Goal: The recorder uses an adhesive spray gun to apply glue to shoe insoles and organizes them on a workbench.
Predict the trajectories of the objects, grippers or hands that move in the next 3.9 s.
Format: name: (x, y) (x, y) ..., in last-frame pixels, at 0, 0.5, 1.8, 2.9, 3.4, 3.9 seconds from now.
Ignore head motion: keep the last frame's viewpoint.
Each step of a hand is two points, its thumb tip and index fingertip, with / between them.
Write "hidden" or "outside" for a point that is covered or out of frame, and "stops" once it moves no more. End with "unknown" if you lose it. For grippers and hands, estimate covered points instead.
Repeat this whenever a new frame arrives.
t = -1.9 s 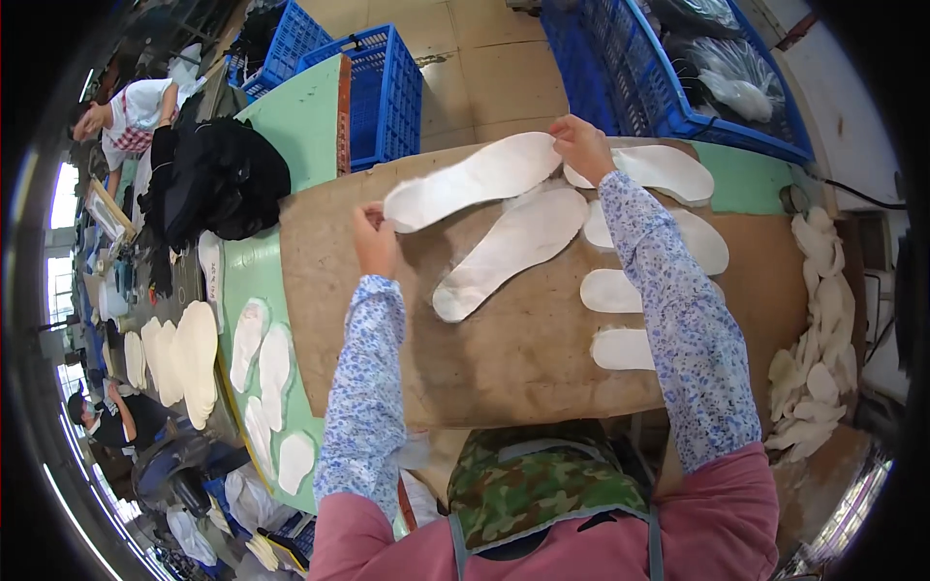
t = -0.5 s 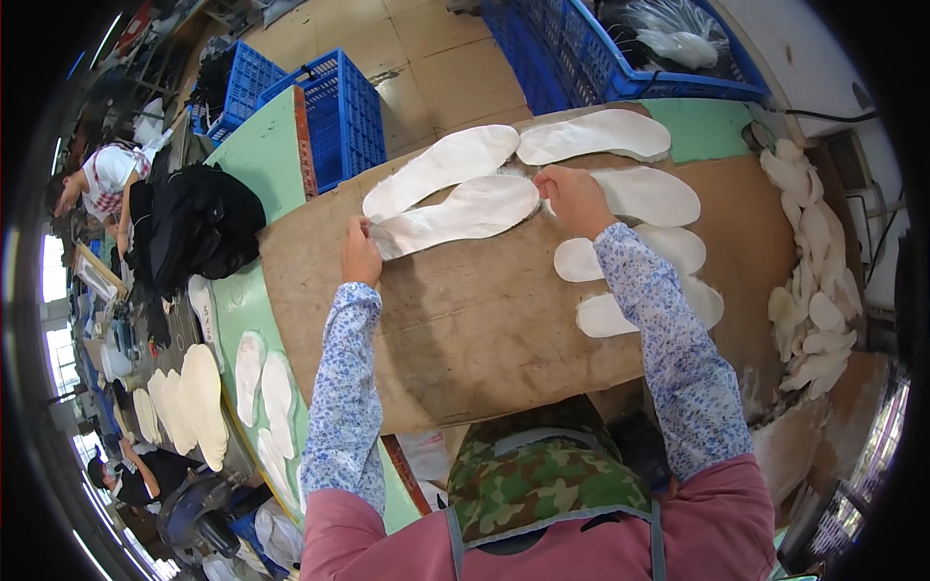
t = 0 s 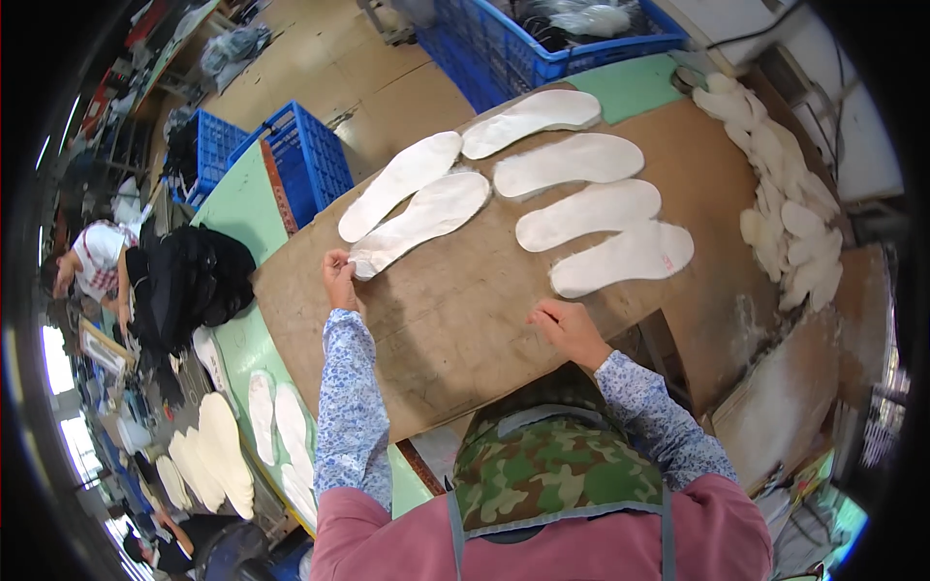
bunch of fleece insoles: hidden hidden (800, 229) (882, 278) hidden hidden
cream fleece insole: hidden hidden (812, 275) (862, 321) hidden (844, 377)
left hand: (355, 260)/(350, 249) (322, 266)/(329, 270) (781, 235)/(781, 229) unknown
right hand: (537, 316)/(536, 320) (566, 343)/(560, 345) (791, 307)/(797, 303) (883, 321)/(884, 314) unknown

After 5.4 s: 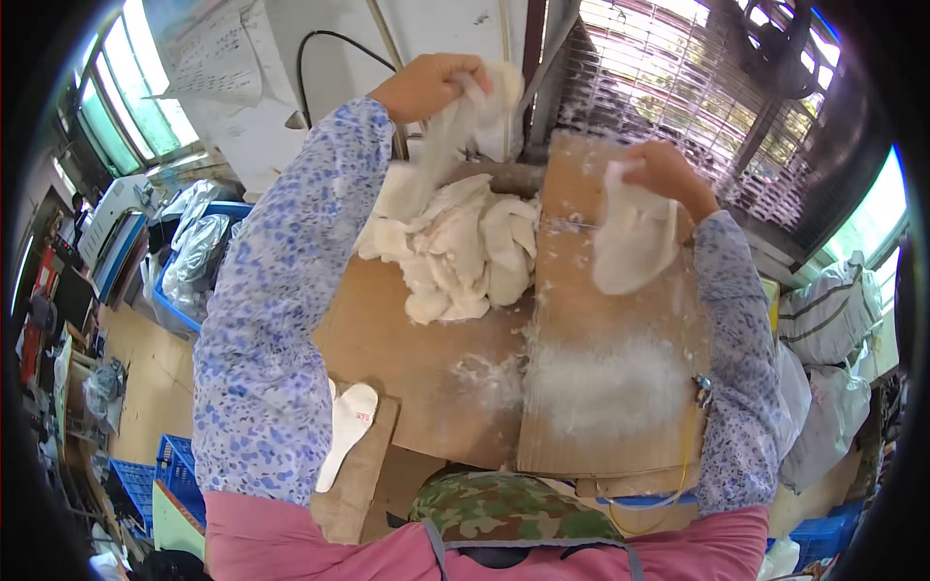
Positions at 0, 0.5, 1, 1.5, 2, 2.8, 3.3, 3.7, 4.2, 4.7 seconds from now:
bunch of fleece insoles: (465, 116) (431, 177) (371, 225) (370, 358) (405, 389) (437, 378) (438, 358) (431, 338) (381, 361) (379, 366)
cream fleece insole: hidden hidden hidden hidden (428, 244) (511, 150) (555, 192) hidden hidden hidden
left hand: (443, 96)/(482, 89) (390, 126)/(396, 103) (353, 198)/(348, 165) (349, 373)/(341, 352) (395, 407)/(389, 387) (421, 396)/(423, 378) (412, 357)/(419, 338) (408, 357)/(431, 330) (364, 395)/(371, 375) (356, 402)/(366, 383)
right hand: (628, 173)/(631, 159) (401, 111)/(421, 93) (374, 184)/(367, 176) (504, 211)/(503, 203) (410, 235)/(417, 229) (536, 149)/(541, 149) (541, 156)/(556, 150) (432, 302)/(410, 296) (406, 222)/(394, 214) (437, 144)/(416, 132)

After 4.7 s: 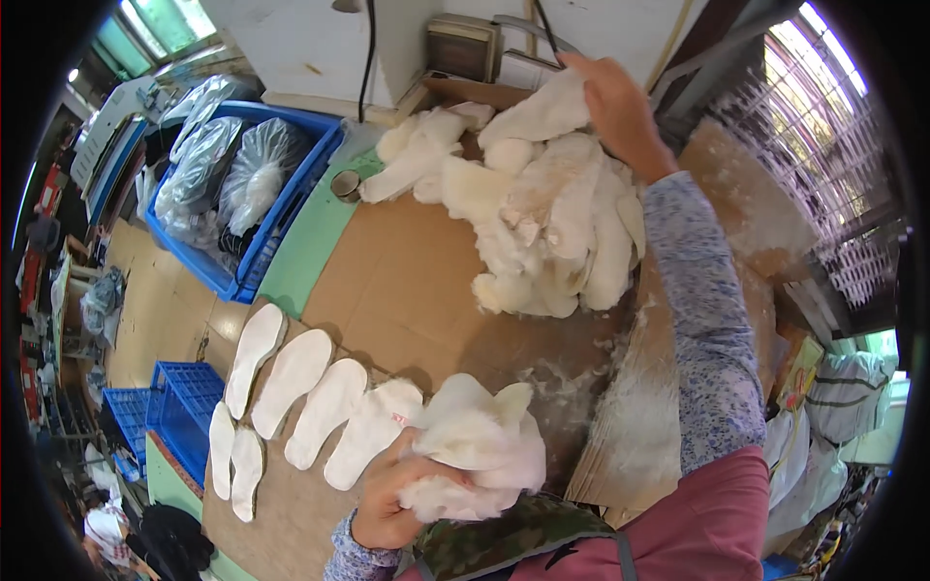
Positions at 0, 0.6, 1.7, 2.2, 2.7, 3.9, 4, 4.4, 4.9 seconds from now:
bunch of fleece insoles: (477, 450) (584, 467) outside (757, 445) (814, 310) (796, 521) (787, 511) (791, 530) (770, 506)
cream fleece insole: hidden hidden (733, 204) (830, 323) (841, 352) hidden hidden hidden hidden
left hand: (441, 502)/(460, 480) (510, 478)/(496, 365) (529, 524)/(552, 458) (704, 304)/(737, 260) (813, 223)/(815, 193) (763, 421)/(804, 371) (767, 412)/(815, 373) (767, 453)/(819, 400) (784, 434)/(830, 356)
right hand: (590, 85)/(565, 56) (594, 267)/(585, 259) (763, 147)/(754, 155) (847, 292)/(847, 295) (857, 358)/(850, 358) (764, 455)/(789, 451) (687, 436)/(683, 434) (748, 440)/(804, 383) (598, 460)/(586, 451)

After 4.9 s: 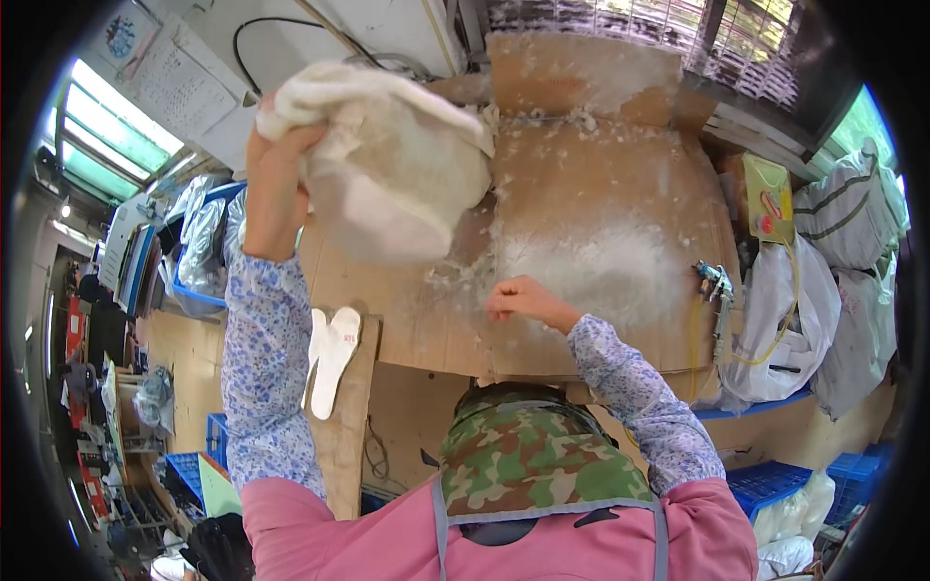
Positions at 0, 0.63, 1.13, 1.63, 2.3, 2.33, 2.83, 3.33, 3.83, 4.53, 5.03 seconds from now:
bunch of fleece insoles: (385, 160) (522, 226) (587, 114) (542, 170) (529, 177) (528, 177) (530, 191) stops
stained fleece insole: hidden (529, 216) (545, 177) (556, 149) (548, 186) (545, 185) (566, 172) (604, 297) stops
left hand: (320, 125)/(314, 87) (466, 235)/(462, 196) (578, 77)/(577, 49) (492, 155)/(480, 131) (481, 202)/(467, 174) (478, 197)/(468, 173) (548, 154)/(555, 150) (519, 306)/(523, 295) (563, 343)/(559, 299) (544, 349)/(556, 325) (480, 333)/(485, 328)
right hand: (485, 311)/(483, 314) (611, 193)/(573, 175) (651, 187)/(645, 184) (617, 238)/(611, 235) (577, 246)/(590, 233) (576, 244)/(589, 230) (574, 214)/(579, 187) (658, 292)/(658, 279) (611, 328)/(618, 293) (615, 298)/(613, 298) (570, 318)/(571, 309)

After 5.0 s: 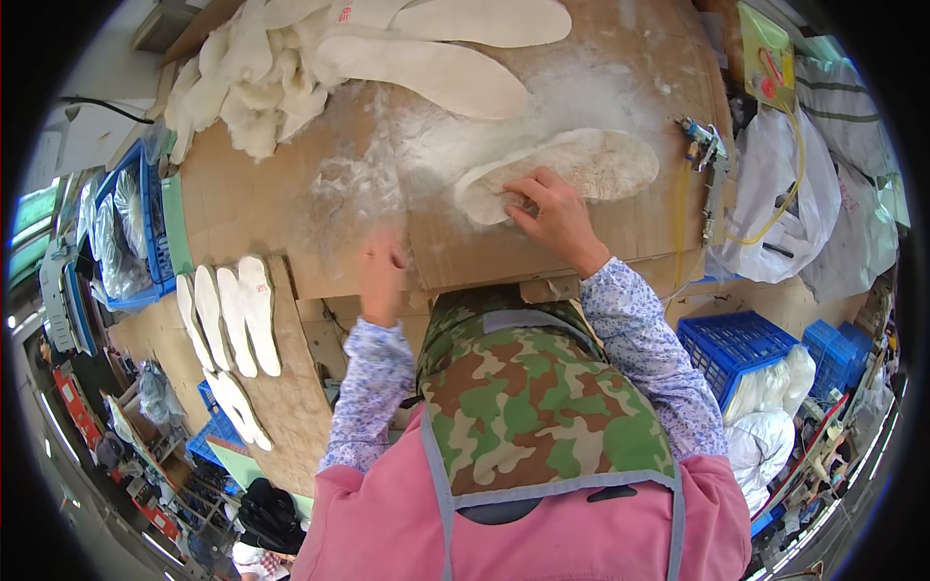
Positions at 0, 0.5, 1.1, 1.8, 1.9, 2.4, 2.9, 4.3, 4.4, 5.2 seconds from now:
stained fleece insole: (559, 171) (560, 169) (571, 172) (580, 167) (555, 173) (548, 171) (571, 172) (571, 181) stops
left hand: (397, 244)/(402, 235) (468, 208)/(461, 178) (472, 214)/(481, 174) (478, 247)/(490, 211) (466, 247)/(484, 212) (572, 192)/(595, 162) (568, 185)/(585, 163) (677, 120)/(706, 105) (648, 87)/(673, 66) (675, 169)/(675, 126)
right hand: (514, 204)/(514, 192) (518, 193)/(522, 190) (644, 192)/(642, 198) (445, 138)/(453, 125) (576, 126)/(574, 121) (610, 156)/(613, 154) outside (711, 96)/(708, 93) (699, 87)/(690, 79) (684, 69)/(665, 119)

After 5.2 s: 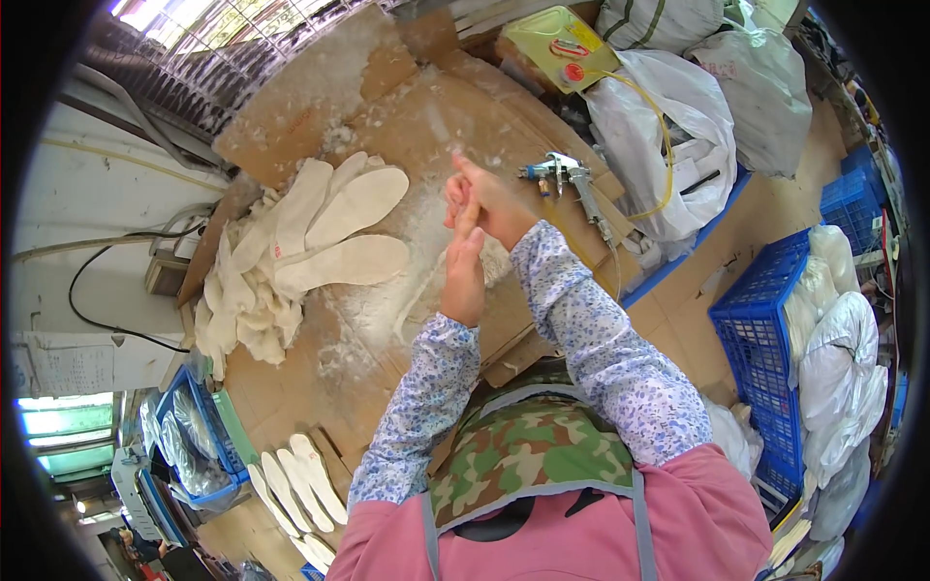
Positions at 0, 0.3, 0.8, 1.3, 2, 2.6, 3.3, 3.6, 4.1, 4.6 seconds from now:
left hand: (467, 230)/(470, 196) (424, 208)/(443, 179) (341, 245)/(341, 216) (224, 385)/(220, 379) (225, 378)/(222, 375) (229, 391)/(226, 381) (246, 324)/(249, 327) (359, 251)/(367, 251) (438, 180)/(438, 169) (398, 262)/(406, 258)
right hand: (453, 151)/(463, 197) (435, 180)/(426, 180) (354, 155)/(371, 166) (396, 124)/(401, 126) (399, 136)/(403, 138) (446, 160)/(453, 151) (547, 176)/(549, 175) (509, 182)/(514, 179) (497, 130)/(489, 117) (594, 164)/(600, 172)

